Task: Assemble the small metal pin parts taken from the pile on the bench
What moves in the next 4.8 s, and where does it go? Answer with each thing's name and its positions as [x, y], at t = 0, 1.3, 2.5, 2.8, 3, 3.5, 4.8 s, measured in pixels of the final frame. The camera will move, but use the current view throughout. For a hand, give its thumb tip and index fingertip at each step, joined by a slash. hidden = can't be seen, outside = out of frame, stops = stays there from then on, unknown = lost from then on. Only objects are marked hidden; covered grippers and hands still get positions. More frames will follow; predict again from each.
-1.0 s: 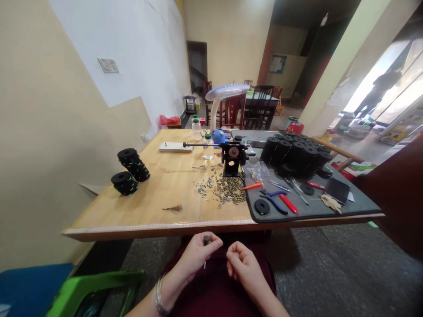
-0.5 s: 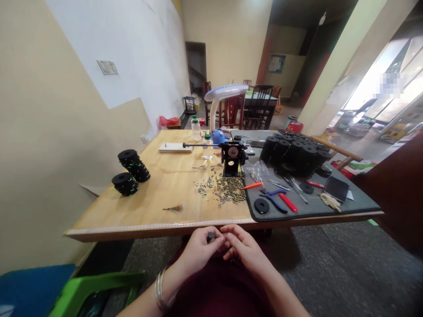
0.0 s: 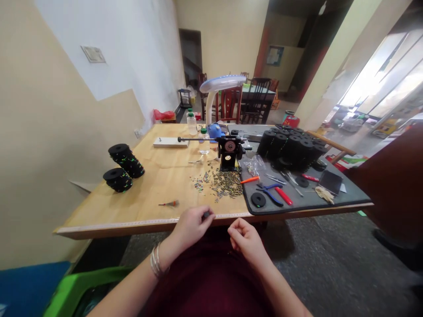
dark grey tufted pin bundle with white stem: [206, 216] hidden [194, 202] stops
left hand: [214, 216]/[213, 220] [231, 188]/[228, 187] [218, 229]/[218, 228] stops
right hand: [228, 228]/[232, 234] [241, 230]/[242, 238] [220, 238]/[222, 248] stops

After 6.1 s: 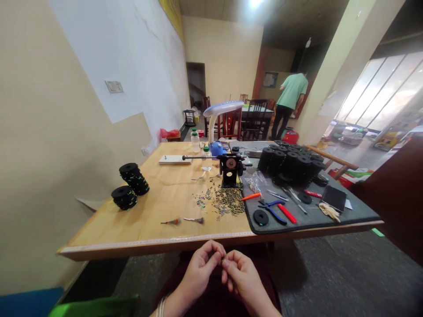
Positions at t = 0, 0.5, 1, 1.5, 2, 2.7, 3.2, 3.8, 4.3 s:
dark grey tufted pin bundle with white stem: [196, 220] [196, 220] [196, 220] [196, 220] [196, 220] [203, 228] [217, 264] [218, 265] [212, 263]
left hand: [223, 252]/[222, 257] [218, 243]/[215, 246] [208, 230]/[204, 228] [236, 235]/[232, 243] [218, 250]/[218, 260] [206, 233]/[209, 231] [224, 263]/[219, 267] stops
right hand: [221, 257]/[224, 266] [226, 262]/[226, 273] [231, 257]/[229, 267] [234, 259]/[228, 254] [219, 261]/[224, 270] [233, 250]/[233, 261] [225, 257]/[227, 266] [223, 259]/[226, 269] [225, 260]/[229, 271]

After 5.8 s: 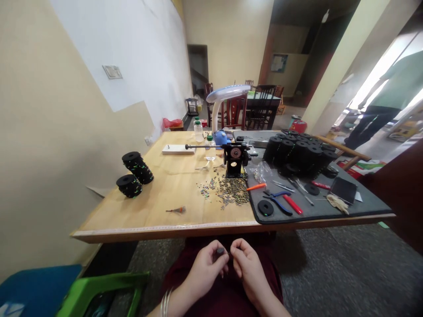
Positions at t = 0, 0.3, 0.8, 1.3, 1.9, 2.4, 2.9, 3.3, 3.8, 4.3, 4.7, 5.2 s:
dark grey tufted pin bundle with white stem: [220, 253] [218, 253] [218, 256] [216, 251] [208, 242] [209, 250] [210, 247] [208, 242] [233, 266] [225, 256] [241, 261] [233, 251]
left hand: [231, 254]/[225, 259] [230, 256]/[225, 255] [224, 262]/[225, 260] [227, 255]/[226, 258] [219, 238]/[219, 239] [226, 250]/[226, 249] [227, 246]/[224, 254] [223, 242]/[220, 249] [239, 283]/[243, 277] [229, 267]/[235, 262] [250, 278]/[253, 274] [247, 259]/[244, 265]
right hand: [230, 245]/[232, 251] [233, 243]/[234, 250] [232, 243]/[234, 251] [230, 245]/[232, 252] [230, 259]/[233, 262] [231, 253]/[234, 258] [224, 250]/[227, 260] [236, 242]/[235, 253] [244, 237]/[244, 247] [258, 236]/[257, 244] [260, 235]/[259, 243] [274, 231]/[273, 235]

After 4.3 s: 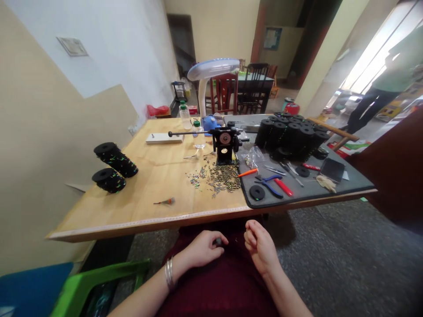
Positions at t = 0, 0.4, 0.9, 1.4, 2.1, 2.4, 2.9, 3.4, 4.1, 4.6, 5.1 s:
dark grey tufted pin bundle with white stem: [217, 242] [233, 245] [224, 237] [222, 239] [223, 238] [221, 241] [222, 243] [223, 245] [219, 242] [216, 238] [216, 239]
left hand: [222, 251]/[228, 246] [242, 260]/[246, 255] [239, 243]/[237, 249] [233, 238]/[234, 245] [236, 245]/[234, 246] [230, 245]/[230, 238] [231, 244]/[222, 243] [232, 246]/[222, 246] [232, 243]/[226, 244] [228, 238]/[223, 241] [227, 239]/[223, 242]
right hand: [249, 221]/[248, 229] [251, 220]/[251, 227] [265, 215]/[265, 219] [238, 234]/[236, 240] [240, 229]/[239, 234] [242, 227]/[243, 233] [232, 235]/[234, 242] [227, 237]/[231, 243] [228, 236]/[231, 243] [228, 240]/[232, 249] [227, 238]/[232, 248]

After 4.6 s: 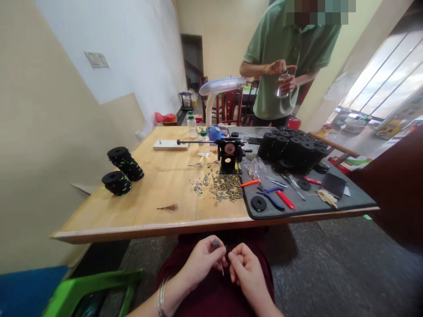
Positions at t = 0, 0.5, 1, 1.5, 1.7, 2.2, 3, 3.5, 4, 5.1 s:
dark grey tufted pin bundle with white stem: [217, 247] [216, 248] [220, 252] [223, 255] [222, 254] [224, 254] [222, 251] [217, 248] [207, 234] [212, 228]
left hand: [229, 248]/[223, 251] [227, 249]/[224, 253] [228, 253]/[227, 259] [229, 259]/[228, 264] [229, 259]/[228, 263] [228, 259]/[229, 264] [226, 257]/[227, 261] [228, 251]/[229, 255] [218, 236]/[218, 236] [230, 231]/[225, 240]
right hand: [229, 250]/[232, 261] [228, 248]/[232, 259] [230, 247]/[231, 254] [235, 244]/[235, 252] [235, 244]/[235, 253] [235, 243]/[237, 251] [237, 242]/[239, 250] [232, 244]/[233, 251] [229, 257]/[234, 262] [229, 234]/[225, 239]

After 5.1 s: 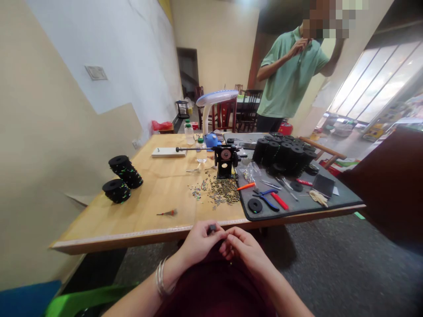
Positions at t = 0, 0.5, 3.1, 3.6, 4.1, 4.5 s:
dark grey tufted pin bundle with white stem: [211, 228] [207, 216] hidden [185, 189] stops
light silver tufted pin bundle: hidden hidden [208, 168] [218, 220] [219, 237] [220, 243]
left hand: [227, 231]/[223, 240] [221, 218]/[219, 224] [208, 172]/[208, 171] [220, 221]/[222, 225] [224, 241]/[221, 246] [226, 247]/[219, 253]
right hand: [227, 234]/[224, 239] [229, 228]/[233, 235] unknown

